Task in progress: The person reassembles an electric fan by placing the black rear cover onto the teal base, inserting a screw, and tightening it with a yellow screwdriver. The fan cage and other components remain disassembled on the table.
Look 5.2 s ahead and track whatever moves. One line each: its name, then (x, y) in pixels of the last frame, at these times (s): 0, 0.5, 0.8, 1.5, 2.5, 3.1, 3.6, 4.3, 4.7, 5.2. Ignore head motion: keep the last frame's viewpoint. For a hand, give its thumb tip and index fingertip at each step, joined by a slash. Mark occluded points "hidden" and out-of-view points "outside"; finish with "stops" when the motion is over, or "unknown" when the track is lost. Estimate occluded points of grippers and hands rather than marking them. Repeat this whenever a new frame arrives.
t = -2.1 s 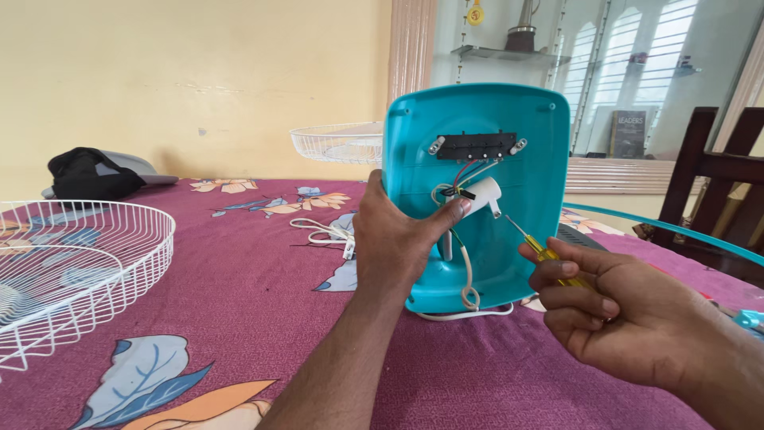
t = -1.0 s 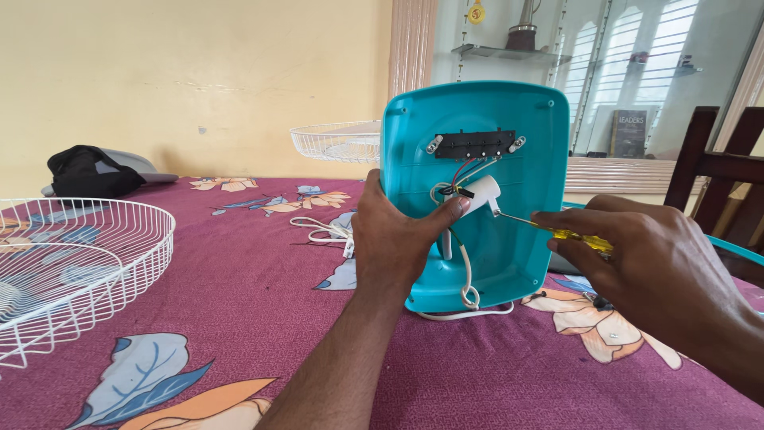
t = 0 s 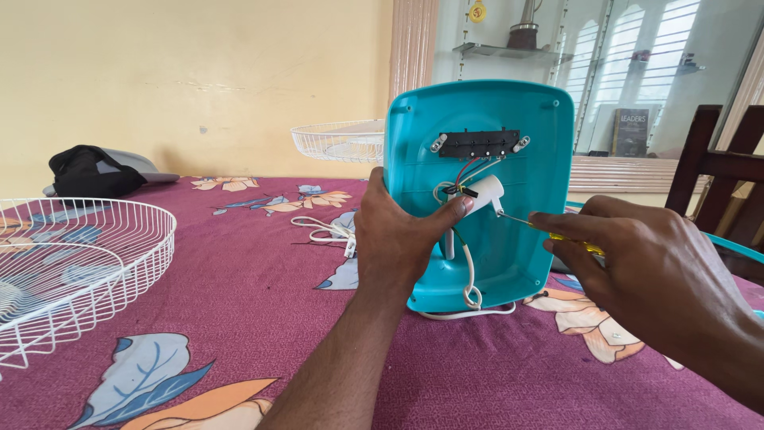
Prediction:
yellow screwdriver: (561, 236) (564, 238) (566, 234) (556, 243) (542, 249) (568, 243) (564, 242) (544, 232) (522, 228) (533, 239)
right hand: (547, 256)/(538, 229) (551, 254)/(540, 227) (555, 254)/(546, 226) (533, 247)/(528, 223) (567, 245)/(521, 240) (542, 250)/(546, 233) (547, 252)/(547, 235) (533, 241)/(530, 220) (537, 242)/(526, 227) (547, 231)/(515, 239)

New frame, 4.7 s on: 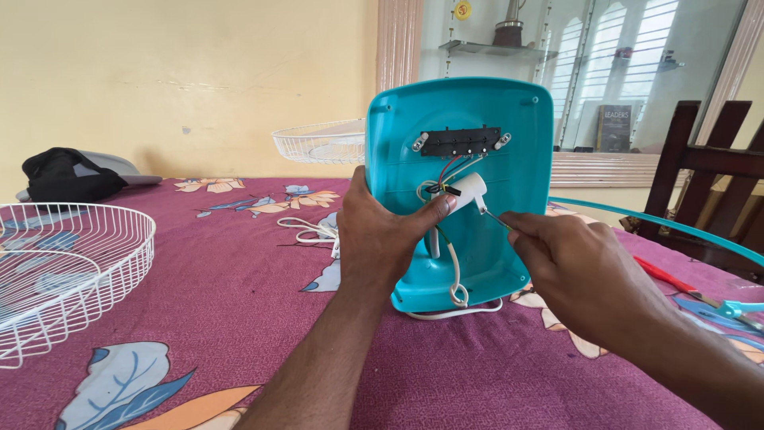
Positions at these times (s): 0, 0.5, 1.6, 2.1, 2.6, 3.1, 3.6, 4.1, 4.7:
yellow screwdriver: (506, 226) (517, 236) (579, 230) (557, 225) (552, 233) (548, 236) (548, 236) (521, 231) (522, 238)
left hand: (456, 202)/(401, 174) (454, 202)/(403, 172) (458, 196)/(399, 185) (453, 195)/(383, 179) (450, 196)/(387, 183) (452, 196)/(391, 182) (452, 197)/(391, 187) (457, 202)/(392, 181) (456, 209)/(397, 184)
right hand: (521, 239)/(511, 224) (531, 228)/(499, 237) (581, 208)/(574, 240) (534, 228)/(539, 210) (526, 242)/(530, 223) (523, 248)/(524, 224) (526, 249)/(527, 226) (527, 235)/(520, 228) (548, 235)/(502, 229)

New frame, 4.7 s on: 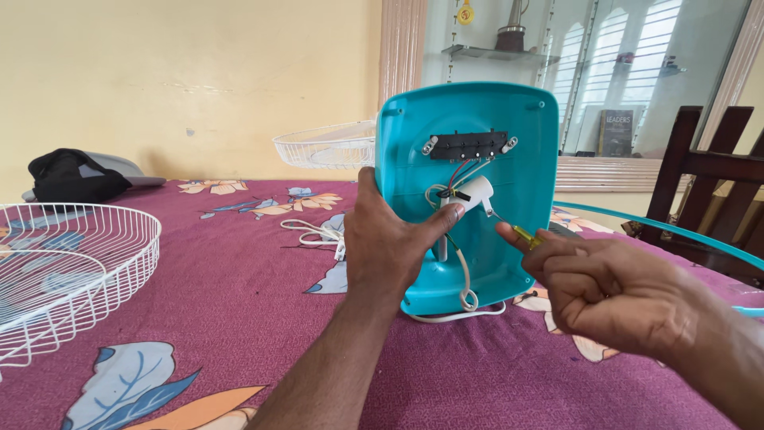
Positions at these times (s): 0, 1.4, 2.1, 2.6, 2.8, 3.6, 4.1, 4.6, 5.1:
yellow screwdriver: (525, 238) (548, 235) (517, 224) (523, 235) (532, 248) (623, 280) (556, 312) (536, 298) (536, 298)
left hand: (460, 208)/(401, 184) (463, 202)/(398, 183) (462, 206)/(400, 179) (458, 207)/(401, 178) (464, 203)/(403, 177) (392, 175)/(389, 197) (336, 201)/(369, 229) (338, 208)/(358, 228) (400, 149)/(410, 191)
right hand: (551, 235)/(505, 229) (530, 247)/(527, 229) (513, 228)/(503, 218) (560, 236)/(519, 235) (551, 233)/(506, 239) (604, 261)/(600, 254) (519, 288)/(531, 282) (521, 301)/(524, 282) (568, 282)/(565, 277)

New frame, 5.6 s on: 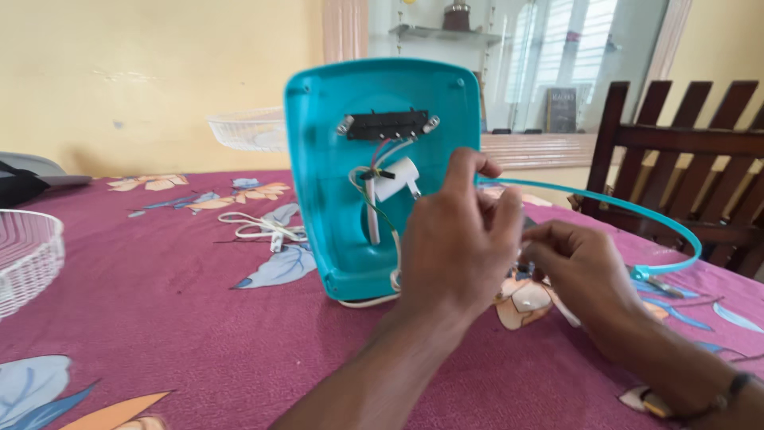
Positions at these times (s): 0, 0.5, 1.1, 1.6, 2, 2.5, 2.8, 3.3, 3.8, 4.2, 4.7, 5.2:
teal fan base: (382, 177) (382, 177) (382, 177) (382, 177) (382, 177) (382, 177) (382, 177) (365, 187) (330, 158) (282, 124) (270, 121) (274, 137)
black vented cover: (528, 225) (528, 225) (511, 203) (521, 214) (536, 196) (570, 196) (552, 171) (514, 159) (451, 163) (384, 139) (360, 137) (350, 149)
left hand: (515, 191)/(494, 171) (523, 199)/(454, 184) (514, 219)/(444, 201) (498, 206)/(447, 182) (504, 199)/(455, 153) (505, 221)/(474, 184) (405, 189)/(398, 200) (340, 253)/(318, 252) (286, 185)/(322, 205) (280, 168)/(297, 171) (271, 152)/(319, 162) (297, 160)/(307, 173)
right hand: (524, 247)/(514, 249) (561, 200)/(562, 189) (537, 225)/(535, 220) (546, 222)/(553, 227) (568, 218)/(575, 229) (626, 218)/(616, 222) (600, 203)/(584, 199) (562, 205)/(554, 198) (517, 197)/(509, 183) (469, 169)/(465, 156) (455, 162)/(450, 150) (452, 170)/(469, 160)

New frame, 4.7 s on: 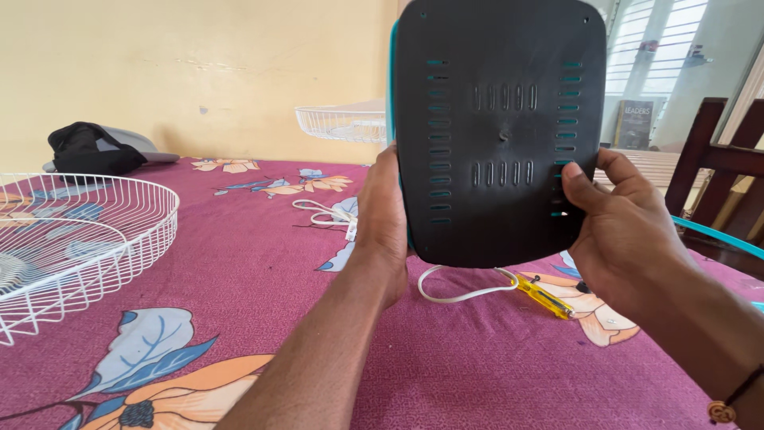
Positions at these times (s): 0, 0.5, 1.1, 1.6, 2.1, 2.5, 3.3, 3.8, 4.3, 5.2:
teal fan base: (393, 113) (391, 129) (378, 124) (373, 35) (359, 42) (361, 41) hidden hidden hidden hidden
black vented cover: (500, 131) (491, 142) (476, 145) (466, 143) (454, 145) (455, 148) (461, 165) (463, 178) stops
left hand: (400, 141)/(430, 156) (425, 150)/(409, 166) (404, 149)/(401, 163) (397, 145)/(396, 166) (383, 140)/(395, 179) (382, 145)/(392, 181) (397, 164)/(398, 186) (396, 174)/(392, 191) (400, 177)/(400, 198) (454, 208)/(397, 195)
right hand: (571, 164)/(564, 153) (563, 173)/(577, 165) (541, 177)/(567, 181) (549, 163)/(552, 174) (544, 162)/(544, 183) (561, 124)/(547, 149) (562, 75)/(515, 93) (528, 163)/(506, 165) (498, 261)/(501, 236) (503, 256)/(516, 226)

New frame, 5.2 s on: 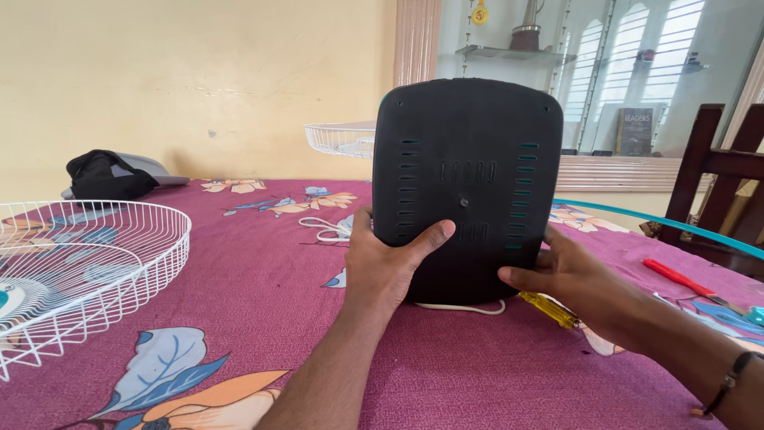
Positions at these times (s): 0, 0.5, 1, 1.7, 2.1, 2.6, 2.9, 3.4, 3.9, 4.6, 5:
small black rubber foot: (586, 299) (586, 299) (586, 299) hidden hidden hidden hidden (608, 264) (622, 239) (471, 172) (471, 176)
small silver screw: hidden hidden hidden hidden hidden hidden (619, 267) (610, 264) (642, 254) (503, 179) (488, 170)
left hand: (452, 225)/(398, 212) (385, 174)/(345, 169) (559, 218)/(553, 216) (607, 289)/(601, 279) (607, 288)/(600, 278) (606, 274)/(613, 250) (613, 272)/(616, 240) (609, 269)/(618, 227) (636, 240)/(622, 190) (478, 178)/(468, 151) (470, 183)/(464, 144)
right hand: (502, 270)/(515, 239) (533, 264)/(548, 238) (659, 261)/(646, 247) (669, 294)/(656, 274) (641, 298)/(633, 291) (650, 295)/(644, 275) (631, 272)/(619, 267) (622, 263)/(607, 259) (655, 249)/(638, 248) (522, 172)/(511, 172) (509, 163)/(500, 163)

